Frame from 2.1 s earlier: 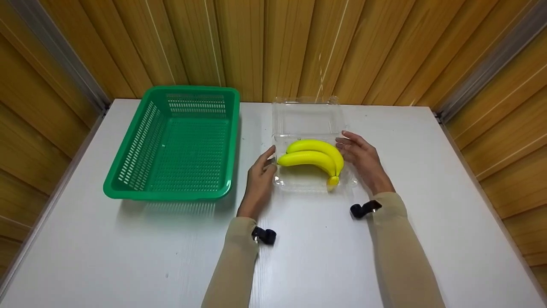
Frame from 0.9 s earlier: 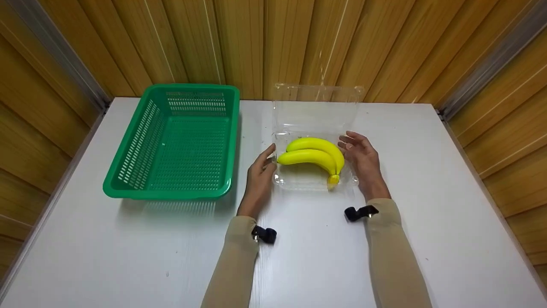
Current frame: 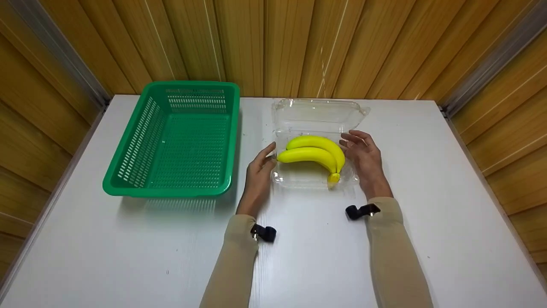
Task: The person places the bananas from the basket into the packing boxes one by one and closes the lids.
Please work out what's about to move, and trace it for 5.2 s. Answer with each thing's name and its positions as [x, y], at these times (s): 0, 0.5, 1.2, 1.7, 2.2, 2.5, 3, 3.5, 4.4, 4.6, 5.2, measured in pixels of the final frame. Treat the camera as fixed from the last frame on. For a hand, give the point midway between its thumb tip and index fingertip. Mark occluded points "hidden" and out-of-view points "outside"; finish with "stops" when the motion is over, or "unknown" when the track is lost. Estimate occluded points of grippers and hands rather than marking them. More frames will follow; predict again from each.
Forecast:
right hand: [353, 139] [353, 140] [352, 139] [353, 139] [354, 140] [354, 140] [354, 142] [356, 153] [354, 160] stops

